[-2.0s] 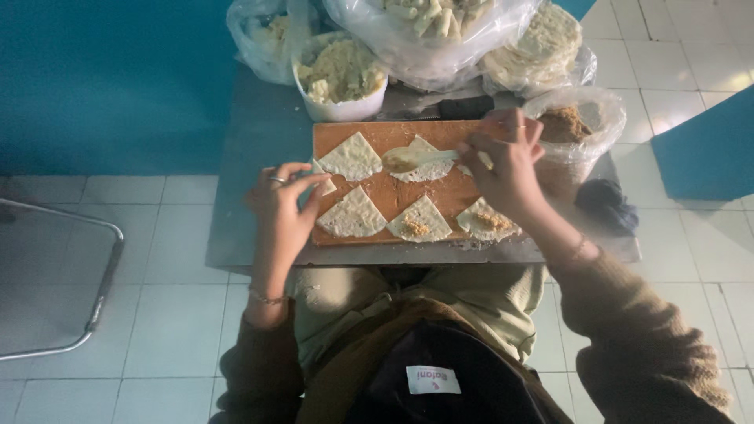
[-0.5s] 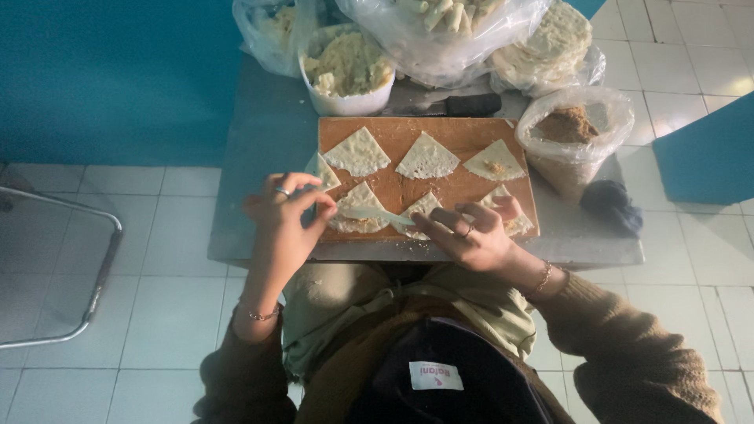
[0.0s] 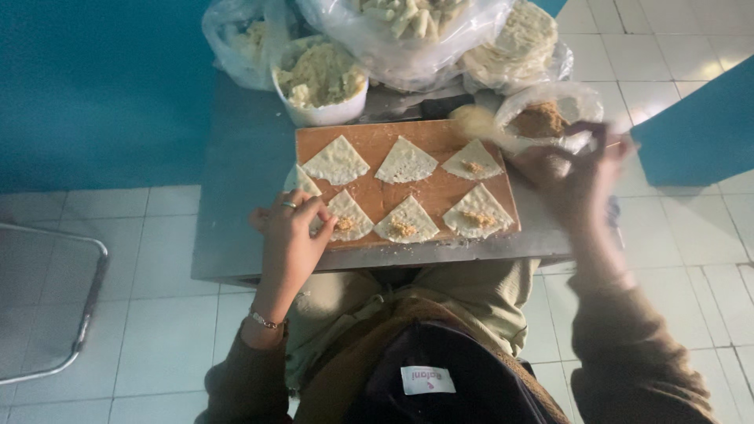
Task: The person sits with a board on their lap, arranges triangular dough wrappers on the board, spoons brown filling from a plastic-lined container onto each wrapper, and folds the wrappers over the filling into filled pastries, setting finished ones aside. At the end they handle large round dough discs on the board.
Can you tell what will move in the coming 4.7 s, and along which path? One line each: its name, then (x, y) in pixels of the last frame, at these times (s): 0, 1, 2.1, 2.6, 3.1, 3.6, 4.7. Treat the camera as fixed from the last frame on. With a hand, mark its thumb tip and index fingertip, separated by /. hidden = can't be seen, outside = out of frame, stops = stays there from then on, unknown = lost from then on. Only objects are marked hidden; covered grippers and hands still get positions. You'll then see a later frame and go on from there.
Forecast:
pale plastic spoon: (495, 132) (551, 128) (430, 146) (431, 143) (393, 139) (360, 151) (471, 123)
left hand: (336, 218)/(325, 221) (341, 215)/(332, 219) (372, 166)/(400, 151) (373, 170)/(401, 156) (312, 170)/(332, 153) (309, 179)/(330, 155) (351, 201)/(347, 202)
right hand: (530, 165)/(534, 162) (582, 137)/(585, 131) (455, 140)/(460, 135) (459, 137)/(462, 129) (425, 135)/(427, 128) (388, 153)/(391, 147) (512, 144)/(510, 133)

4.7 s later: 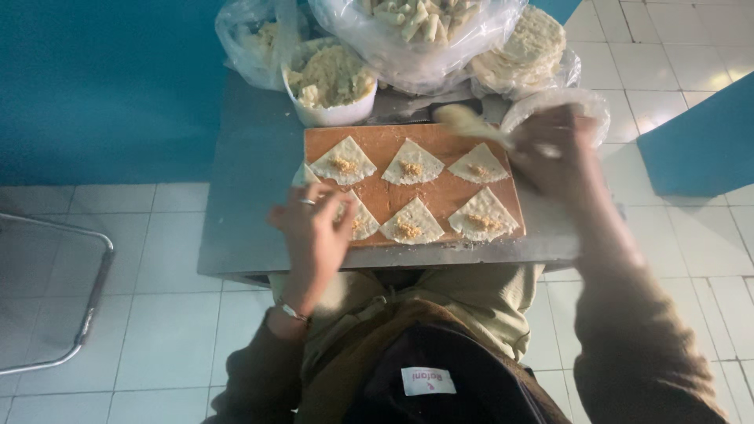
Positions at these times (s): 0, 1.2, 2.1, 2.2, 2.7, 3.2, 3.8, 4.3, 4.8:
pale plastic spoon: (477, 127) (535, 136) stops
triangular dough wrapper: (412, 223) (411, 222) (408, 222) (408, 223) (410, 216) (410, 218) (411, 213) (410, 211) (410, 206)
left hand: (356, 202)/(352, 203) (398, 229)/(407, 205) (400, 243)/(399, 232) (400, 241)/(397, 233) (401, 227)/(400, 219) (394, 235)/(399, 221) (400, 227)/(400, 220) (389, 216)/(394, 213) (393, 216)/(399, 210)
right hand: (518, 150)/(517, 138) (436, 239)/(430, 224) (414, 255)/(424, 223) (416, 251)/(422, 223) (416, 231)/(415, 222) (414, 238)/(412, 223) (413, 231)/(411, 218) (413, 226)/(411, 218) (421, 217)/(411, 202)

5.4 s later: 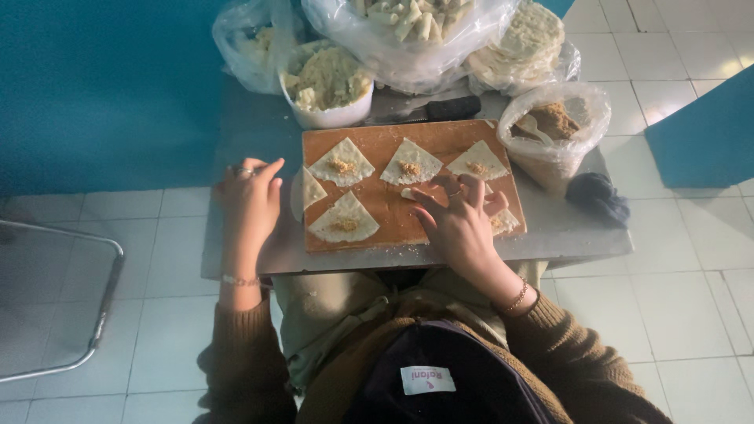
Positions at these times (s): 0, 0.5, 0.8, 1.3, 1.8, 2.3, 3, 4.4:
pale plastic spoon: (536, 131) (536, 131) (536, 131) (536, 131) (536, 131) (536, 131) (533, 132) (520, 152)
triangular dough wrapper: (412, 194) (423, 186) (449, 155) hidden hidden hidden hidden hidden
triangular dough wrapper: (307, 191) (308, 190) (303, 184) (396, 187) (415, 160) (411, 219) stops
left hand: (280, 181)/(286, 164) (298, 177)/(295, 172) (298, 171)/(289, 167) (386, 175)/(383, 154) (397, 157)/(394, 140) (386, 241)/(388, 222) (416, 246)/(410, 234) (375, 226)/(374, 216)
right hand: (415, 216)/(412, 195) (419, 195)/(418, 183) (455, 166)/(458, 147) (430, 151)/(437, 110) (437, 166)/(442, 149) (442, 238)/(427, 221) (536, 144)/(553, 142) (560, 158)/(559, 147)

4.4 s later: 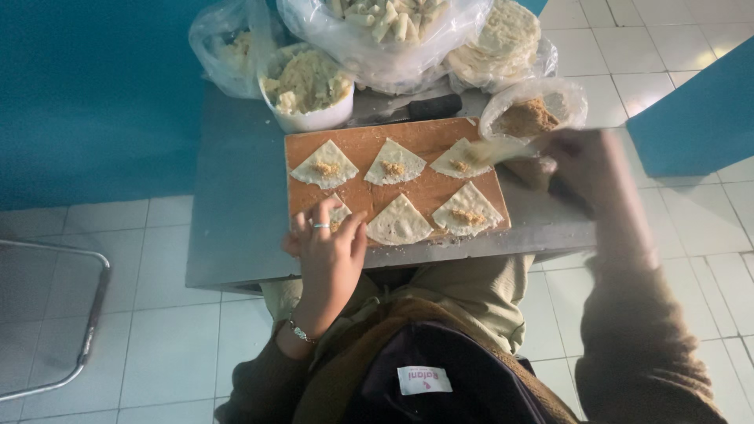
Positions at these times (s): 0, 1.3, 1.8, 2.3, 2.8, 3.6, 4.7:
pale plastic spoon: (504, 148) (438, 209) (556, 122) (528, 123) stops
left hand: (363, 227)/(362, 217) (375, 237)/(364, 232) (377, 235)/(371, 232) (398, 230)/(401, 211) (400, 248)/(415, 217) (400, 227)/(401, 209) (390, 225)/(395, 216)
right hand: (544, 152)/(542, 142) (479, 205)/(472, 204) (599, 125)/(593, 125) (426, 250)/(435, 244) (424, 250)/(429, 231) (411, 230)/(412, 224) (406, 228)/(408, 220)

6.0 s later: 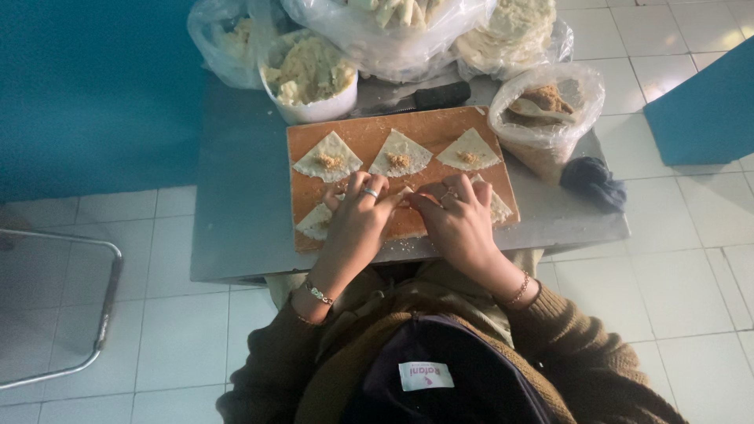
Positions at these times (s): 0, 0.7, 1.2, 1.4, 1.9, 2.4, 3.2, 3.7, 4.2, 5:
triangular dough wrapper: (403, 197) (402, 185) (408, 168) (418, 166) hidden hidden hidden hidden hidden hidden
triangular dough wrapper: (315, 220) (315, 220) (315, 220) (315, 220) (315, 220) (337, 216) (339, 215) (340, 214) (338, 212) (338, 207)
left hand: (396, 207)/(402, 199) (386, 202)/(397, 182) (360, 207)/(363, 192) (347, 206)/(350, 191) (310, 199)/(306, 192) (315, 225)/(303, 223) (324, 212)/(322, 201) (327, 216)/(333, 190) (337, 217)/(338, 187) (338, 219)/(336, 193)
right hand: (421, 208)/(410, 198) (417, 199)/(407, 180) (419, 184)/(401, 160) (421, 181)/(411, 160) (423, 46)/outside (374, 234)/(374, 218) (365, 227)/(361, 209) (361, 225)/(366, 214) (357, 225)/(354, 192) (346, 232)/(338, 195)

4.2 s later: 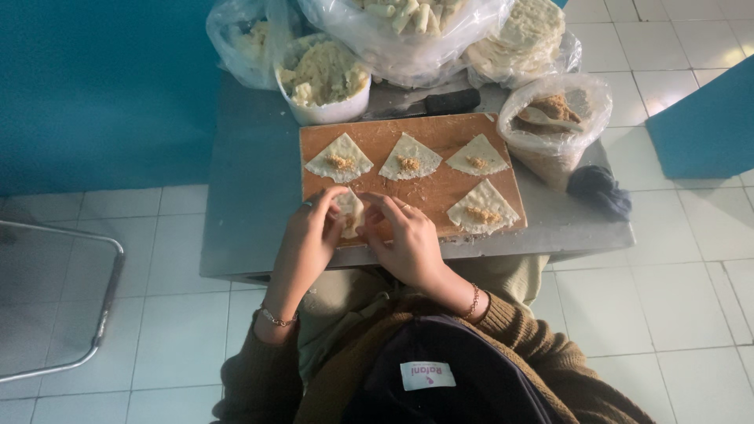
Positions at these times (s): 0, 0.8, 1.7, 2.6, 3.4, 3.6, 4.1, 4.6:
triangular dough wrapper: (348, 213) (347, 208) (346, 208) (347, 207) (344, 201) (344, 199) (341, 195) (339, 186)
left hand: (343, 219)/(346, 189) (344, 221)/(343, 195) (339, 228)/(342, 218) (339, 226)/(336, 218) (339, 217)/(338, 209) (337, 217)/(335, 208) (334, 209)/(343, 196) (332, 208)/(340, 188)
right hand: (363, 227)/(361, 194) (352, 234)/(346, 197) (353, 240)/(352, 228) (359, 231)/(355, 218) (353, 224)/(349, 210) (354, 216)/(347, 202) (355, 208)/(347, 196) (365, 202)/(348, 188)

